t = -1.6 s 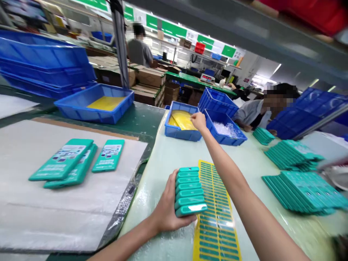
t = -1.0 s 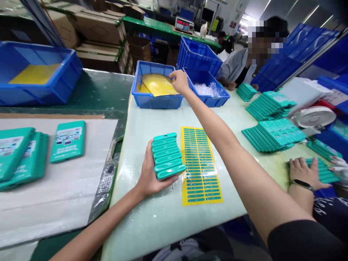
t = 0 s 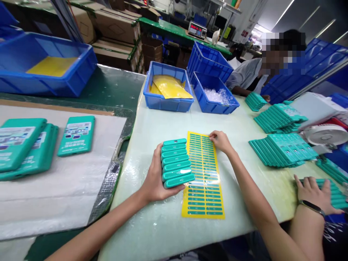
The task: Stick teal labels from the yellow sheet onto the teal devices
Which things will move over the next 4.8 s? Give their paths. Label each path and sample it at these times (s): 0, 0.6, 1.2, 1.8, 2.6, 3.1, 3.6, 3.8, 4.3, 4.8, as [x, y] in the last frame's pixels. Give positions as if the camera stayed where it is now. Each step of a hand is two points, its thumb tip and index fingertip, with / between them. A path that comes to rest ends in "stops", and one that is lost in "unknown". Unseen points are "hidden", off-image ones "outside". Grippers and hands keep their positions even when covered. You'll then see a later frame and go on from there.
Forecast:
yellow sheet of teal labels: [203, 175] [204, 177] [201, 183] stops
teal label strip: hidden hidden [177, 137] [168, 144] [168, 144] [170, 144] [169, 145] hidden hidden hidden
right hand: [211, 139]/[209, 138] [212, 138]/[210, 140] [179, 138]/[180, 125] [170, 141]/[175, 135] [173, 139]/[174, 137] [173, 141]/[178, 139] [165, 149]/[171, 149] [164, 143]/[170, 148] [179, 127]/[182, 130] [177, 84]/[176, 80]

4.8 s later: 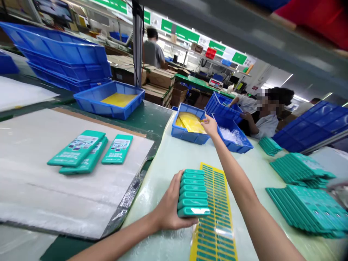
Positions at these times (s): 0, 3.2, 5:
tall stack of teal devices: [193, 194] hidden [279, 218]
small stack of teal devices: [85, 152] [91, 165] [195, 216]
left hand: [194, 228]/[181, 173] [109, 153]/[100, 154] [183, 214]/[196, 191]
right hand: [201, 123]/[199, 120] [180, 222]/[176, 213] unknown

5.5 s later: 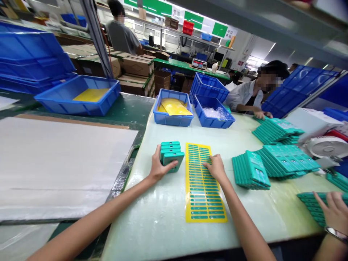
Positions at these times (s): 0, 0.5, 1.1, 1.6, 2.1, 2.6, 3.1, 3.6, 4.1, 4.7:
small stack of teal devices: [171, 156] [178, 164] [180, 164] [182, 166] [182, 165] stops
yellow sheet of teal labels: [203, 182] [206, 191] [208, 193] [209, 184] [202, 188] stops
teal label strip: hidden hidden hidden hidden hidden [187, 168] [187, 169] [187, 153] [178, 158] hidden
left hand: [177, 160]/[168, 150] [183, 168]/[176, 157] [188, 173]/[179, 158] [189, 175]/[178, 156] [190, 178]/[176, 151] stops
right hand: [204, 164]/[206, 161] [203, 152]/[203, 155] [200, 152]/[204, 152] [203, 146]/[206, 148] [184, 146]/[190, 152] [179, 150]/[186, 154] [180, 151]/[186, 158] [184, 147]/[189, 143] [180, 152]/[184, 150] [193, 146]/[193, 149]

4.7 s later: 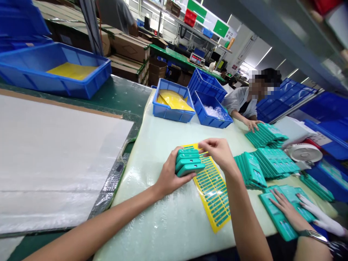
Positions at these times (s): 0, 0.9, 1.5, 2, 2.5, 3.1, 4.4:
left hand: [195, 175]/[183, 148] [196, 176]/[182, 149] [199, 179]/[185, 150] [200, 179]/[186, 149] [200, 180]/[186, 149] [195, 175]/[182, 148] [197, 177]/[184, 149]
right hand: [198, 143]/[196, 147] [202, 152]/[203, 151] [204, 153]/[205, 150] [205, 153]/[206, 150] [203, 152]/[204, 149] [203, 147]/[208, 150] [198, 156]/[203, 158]

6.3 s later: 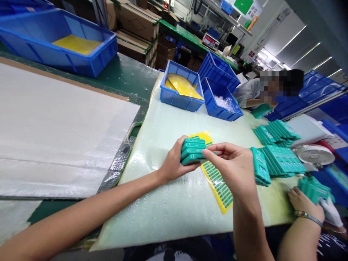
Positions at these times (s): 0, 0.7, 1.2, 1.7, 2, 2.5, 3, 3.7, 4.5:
right hand: [201, 151]/[204, 151] [199, 154]/[206, 154] [201, 149]/[199, 143] [195, 152]/[195, 141] [195, 150]/[197, 142] [192, 145]/[189, 138] [187, 146]/[193, 142] [198, 131]/[198, 133] [191, 141]/[191, 146]

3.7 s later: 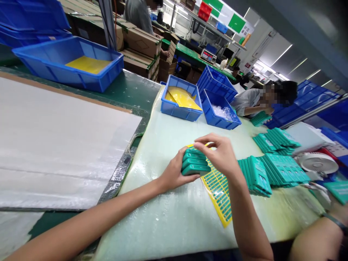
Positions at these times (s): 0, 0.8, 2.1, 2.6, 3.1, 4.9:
small stack of teal devices: [195, 162] [191, 162] [195, 161] [193, 161] [194, 162] [228, 157]
yellow sheet of teal labels: [216, 186] [216, 186] [216, 186] [216, 186] [216, 186] [224, 185]
left hand: [200, 178]/[191, 147] [201, 177]/[192, 148] [200, 176]/[190, 147] [200, 176]/[191, 147] [200, 177]/[191, 148] [230, 182]/[223, 167]
right hand: [197, 142]/[196, 144] [189, 152]/[190, 156] [202, 155]/[201, 157] [197, 161]/[195, 165] [202, 164]/[201, 167] [231, 154]/[232, 157]

